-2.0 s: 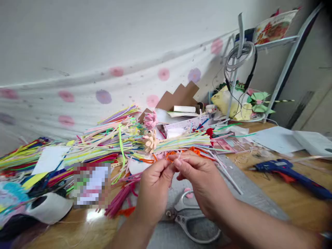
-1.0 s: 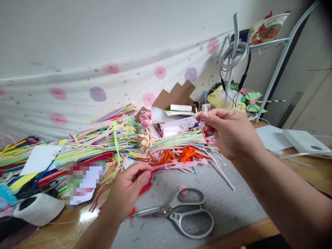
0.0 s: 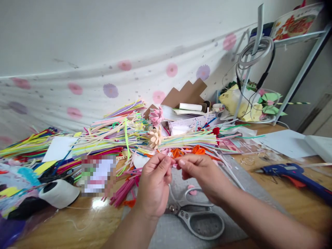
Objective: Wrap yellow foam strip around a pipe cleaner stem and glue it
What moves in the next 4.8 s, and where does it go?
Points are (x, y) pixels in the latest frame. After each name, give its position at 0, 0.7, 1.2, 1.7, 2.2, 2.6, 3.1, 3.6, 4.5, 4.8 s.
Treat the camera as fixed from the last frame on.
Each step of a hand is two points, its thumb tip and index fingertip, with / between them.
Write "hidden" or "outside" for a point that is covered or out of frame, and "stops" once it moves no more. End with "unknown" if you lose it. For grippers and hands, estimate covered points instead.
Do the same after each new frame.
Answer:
thin pale pink-white strip: (173, 163) (185, 161) (186, 163) (186, 177) (182, 165) (179, 164) (184, 166) (186, 166) (182, 167) (179, 168)
left hand: (171, 156)/(170, 165) (183, 166)/(184, 177) (172, 181)/(173, 195) (181, 163)/(183, 159) (184, 167)/(184, 164) (183, 165)/(184, 166) (186, 171)/(186, 174) (187, 172)/(191, 178) (187, 173)/(192, 182) (188, 173)/(195, 183)
right hand: (178, 159)/(177, 165) (187, 150)/(191, 159) (204, 140)/(206, 144) (196, 152)/(199, 161) (186, 171)/(184, 177) (184, 176)/(182, 181) (184, 168)/(184, 167) (185, 160)/(189, 165) (182, 165)/(183, 168) (182, 168)/(183, 169)

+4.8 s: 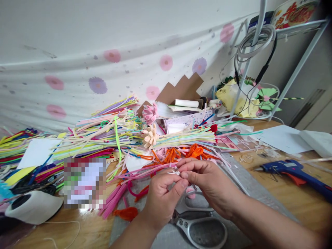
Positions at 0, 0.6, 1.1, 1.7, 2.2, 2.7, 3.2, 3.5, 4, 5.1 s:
thin pale pink-white strip: (176, 174) (178, 171) (169, 197) (176, 173) (184, 168) (190, 166) (190, 176) (182, 168) (174, 166) (154, 165)
large silver scissors: (184, 220) (184, 220) (184, 220) (184, 220) (184, 220) (184, 220) (184, 220) (184, 220) (178, 214) hidden
left hand: (187, 179)/(195, 191) (175, 170)/(175, 174) (176, 166)/(175, 171) (178, 167)/(177, 172) (185, 172)/(188, 181) (191, 176)/(192, 180) (181, 171)/(187, 163) (186, 171)/(185, 179) (176, 167)/(173, 173) (156, 164)/(153, 170)
right hand: (179, 173)/(181, 174) (175, 166)/(181, 172) (172, 165)/(176, 169) (176, 166)/(177, 169) (184, 155)/(188, 161) (194, 144)/(198, 149) (189, 159)/(195, 163) (180, 165)/(184, 171) (189, 235)/(178, 236) unknown

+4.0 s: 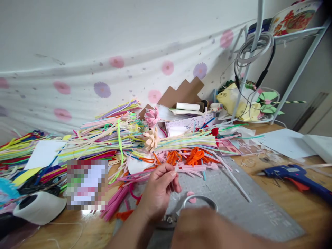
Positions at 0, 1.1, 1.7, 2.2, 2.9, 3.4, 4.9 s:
thin pale pink-white strip: (175, 170) (155, 169) (153, 176) outside outside (116, 216) (151, 200)
large silver scissors: (179, 218) hidden hidden outside outside outside outside
left hand: (178, 171)/(174, 176) (158, 168)/(155, 174) (156, 175)/(154, 180) outside outside (119, 195)/(118, 196) (133, 198)/(130, 201)

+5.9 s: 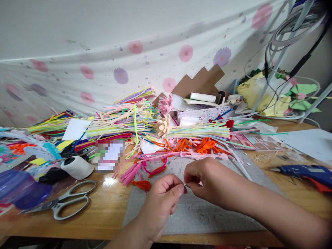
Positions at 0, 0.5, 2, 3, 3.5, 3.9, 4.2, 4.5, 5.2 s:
thin pale pink-white strip: (185, 185) (109, 205) (141, 160) (150, 164) (152, 167) (137, 171) (110, 178) (79, 187) (191, 176)
large silver scissors: (62, 202) (62, 202) hidden hidden hidden hidden (131, 212) (99, 198) (102, 183)
left hand: (185, 184)/(181, 194) (106, 206)/(106, 214) (142, 161)/(138, 169) (149, 163)/(150, 172) (149, 169)/(150, 176) (134, 172)/(134, 181) (82, 176)/(81, 180) (74, 171)/(70, 176) (188, 156)/(188, 159)
right hand: (193, 184)/(191, 191) (110, 201)/(108, 202) unknown

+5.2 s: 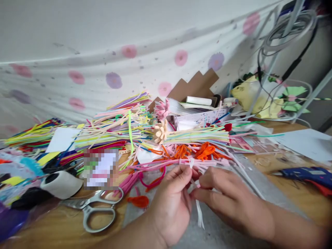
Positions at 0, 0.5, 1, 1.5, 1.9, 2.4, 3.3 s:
thin pale pink-white strip: (196, 194) (200, 171) (204, 178) (206, 179) (202, 177) (200, 176) (93, 229)
left hand: (192, 169)/(191, 174) (201, 173)/(200, 174) (206, 179)/(207, 182) (201, 173)/(199, 178) (197, 170)/(195, 177) (193, 170)/(192, 177) (99, 224)/(98, 245)
right hand: (198, 194)/(196, 198) (203, 179)/(209, 187) (211, 190)/(215, 195) (210, 189)/(212, 186) (201, 185)/(198, 175) (206, 182)/(208, 195) (116, 201)/(115, 203)

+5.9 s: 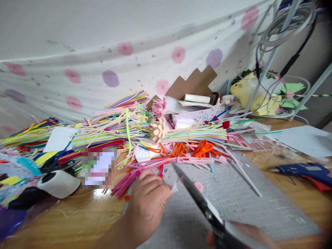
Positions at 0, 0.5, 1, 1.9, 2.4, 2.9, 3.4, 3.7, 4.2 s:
thin pale pink-white strip: (173, 190) (181, 172) (175, 170) (199, 180) (187, 176) (184, 175) (183, 175) (182, 175) (185, 170)
large silver scissors: hidden (329, 173) (290, 131) (277, 139) stops
left hand: (170, 191)/(170, 205) (181, 173)/(179, 187) (177, 171)/(176, 183) (201, 185)/(196, 195) (183, 176)/(184, 183) (179, 174)/(180, 179) (177, 175)/(179, 181) (176, 175)/(177, 181) (172, 168)/(172, 173)

